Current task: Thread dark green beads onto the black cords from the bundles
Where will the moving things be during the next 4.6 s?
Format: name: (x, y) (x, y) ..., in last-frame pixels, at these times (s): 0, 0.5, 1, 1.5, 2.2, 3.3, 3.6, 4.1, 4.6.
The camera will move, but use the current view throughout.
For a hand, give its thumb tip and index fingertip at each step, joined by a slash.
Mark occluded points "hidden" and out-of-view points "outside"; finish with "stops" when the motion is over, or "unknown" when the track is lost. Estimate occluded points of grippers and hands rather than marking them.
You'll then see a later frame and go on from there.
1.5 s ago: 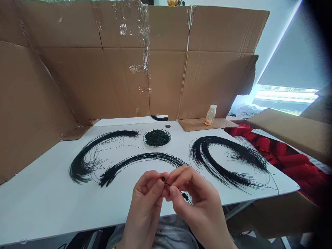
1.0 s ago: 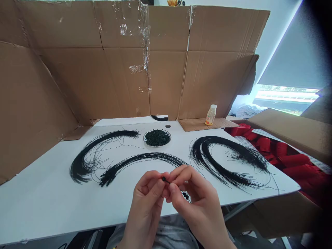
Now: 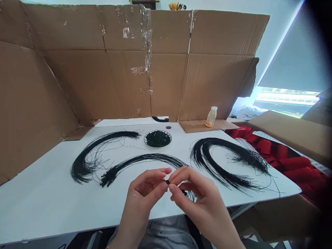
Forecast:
black cord with beads: (172, 184) (173, 183) (180, 172) (171, 176) (168, 186) stops
dark green bead: hidden hidden hidden (160, 175) (161, 182) (162, 182) (162, 182) (163, 183) (164, 184)
left hand: (168, 180)/(164, 177) (169, 180)/(169, 184) (154, 183)/(158, 183) (160, 171)/(162, 173) (164, 179)/(161, 180) (167, 181)/(161, 181) (164, 180)/(160, 181) (166, 183)/(160, 182) (168, 185)/(162, 183)
right hand: (170, 186)/(172, 193) (170, 185)/(171, 187) (178, 171)/(180, 178) (169, 175)/(173, 182) (169, 188)/(174, 193) (170, 189)/(175, 194) (170, 190)/(175, 194) (169, 190)/(175, 194) (167, 189)/(172, 195)

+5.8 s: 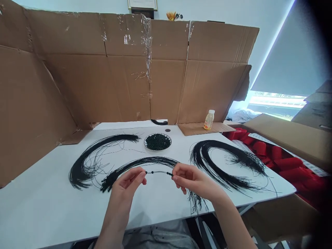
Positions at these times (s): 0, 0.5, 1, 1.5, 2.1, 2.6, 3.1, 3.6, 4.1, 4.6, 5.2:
black cord with beads: (163, 172) (166, 181) (168, 180) (173, 184) (170, 192) (167, 199) (164, 206) (154, 182) (153, 160) hidden hidden
dark green bead: (146, 172) (154, 177) (158, 179) (167, 185) hidden hidden hidden hidden hidden hidden hidden
left hand: (145, 170)/(143, 171) (153, 172)/(153, 175) (156, 175)/(155, 179) (163, 188)/(161, 185) (161, 200)/(170, 203) (162, 207)/(165, 214) (165, 216)/(165, 215) (111, 169)/(110, 172) (113, 171)/(110, 172) (103, 167)/(101, 167) (106, 166)/(106, 163)
right hand: (170, 176)/(174, 181) (174, 177)/(178, 185) (174, 178)/(179, 187) (176, 183)/(184, 188) (174, 190)/(178, 194) (170, 202)/(173, 203) (167, 210)/(169, 211) (196, 206)/(199, 215) (190, 156)/(193, 163) (197, 175)/(195, 175) (113, 168)/(114, 163)

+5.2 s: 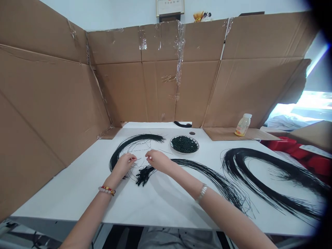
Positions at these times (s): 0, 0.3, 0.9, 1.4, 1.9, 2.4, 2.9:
thin black cord: (141, 158) (136, 159) (121, 200) (156, 203) (218, 209) (215, 206) (221, 196)
left hand: (138, 160)/(137, 158) (136, 159)/(135, 157) (134, 159)/(133, 158) (140, 155)/(140, 154) (220, 199)/(219, 208) (216, 195)/(215, 203) (217, 147)/(216, 147)
right hand: (146, 163)/(146, 158) (134, 160)/(134, 156) (131, 217)/(132, 220) (255, 221)/(260, 238) (228, 190)/(224, 183) (217, 153)/(217, 150) (217, 145)/(216, 142)

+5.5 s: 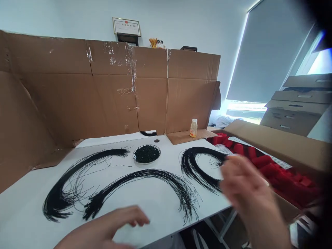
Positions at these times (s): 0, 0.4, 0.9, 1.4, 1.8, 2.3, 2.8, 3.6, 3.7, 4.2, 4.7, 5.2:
thin black cord: hidden hidden (156, 198) (160, 197) (158, 200) (160, 203) (159, 206) hidden hidden hidden hidden hidden
black cord: hidden hidden hidden hidden (172, 201) (173, 204) (172, 206) (229, 191) (228, 190) (218, 182) (209, 179) (191, 194)
handful of dark green beads: hidden hidden hidden hidden hidden hidden hidden hidden hidden (144, 151) (145, 151) (146, 171)
left hand: (144, 235)/(153, 217) (162, 197)/(164, 202) (154, 196)/(156, 202) (158, 195)/(159, 201) (157, 199)/(157, 205) (159, 202)/(159, 207) (156, 206)/(156, 212) (150, 154)/(149, 151) (149, 154)/(148, 151) (146, 152)/(145, 150) (148, 153)/(147, 152) (146, 206)/(149, 216)
right hand: (207, 179)/(204, 168) (163, 201)/(163, 188) (158, 201)/(159, 191) (163, 201)/(162, 193) (159, 197)/(163, 205) (163, 204)/(166, 211) (158, 205)/(163, 212) (235, 186)/(234, 202) (230, 182)/(232, 200) (214, 176)/(222, 189) (208, 175)/(214, 185) (189, 190)/(195, 199)

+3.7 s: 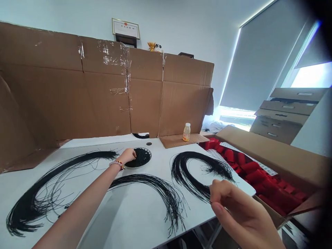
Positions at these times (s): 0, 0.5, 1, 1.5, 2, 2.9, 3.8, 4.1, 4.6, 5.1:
black cord: (211, 202) (202, 192) (194, 189) (174, 204) (175, 203) (180, 200) (181, 202) (184, 199) (171, 204) (171, 205)
handful of dark green beads: hidden (133, 154) (133, 154) (131, 176) (128, 217) stops
left hand: (139, 157)/(138, 154) (136, 155)/(135, 153) (137, 156)/(136, 155) (129, 215)/(132, 227) (127, 215)/(134, 215) (127, 214)/(132, 208) (139, 159)/(139, 157) (139, 172)/(140, 171) (127, 216)/(131, 219) (130, 213)/(132, 221)
right hand: (213, 194)/(215, 213) (199, 186)/(206, 200) (193, 184)/(198, 194) (173, 201)/(178, 211) (175, 200)/(180, 211) (181, 197)/(185, 208) (181, 198)/(187, 212) (184, 198)/(191, 212) (171, 201)/(176, 210) (170, 204)/(176, 215)

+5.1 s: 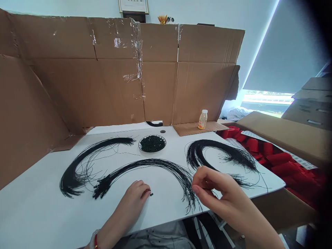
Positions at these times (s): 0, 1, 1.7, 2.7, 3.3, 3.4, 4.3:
thin black cord: hidden (166, 179) (168, 187) (165, 196) (165, 189) stops
black cord: (192, 187) (175, 182) hidden hidden (181, 199) stops
dark green bead: hidden (159, 177) (161, 185) hidden (160, 188) stops
left hand: (150, 191)/(152, 197) (159, 174)/(158, 177) (160, 185)/(162, 185) (155, 193)/(162, 195) (159, 188)/(161, 185) (160, 187)/(162, 186) (161, 186)/(164, 187)
right hand: (192, 186)/(198, 196) (169, 177)/(172, 185) (170, 184)/(172, 195) (167, 195)/(175, 204) (164, 191)/(168, 198) (164, 191)/(169, 200) (166, 193)/(167, 202)

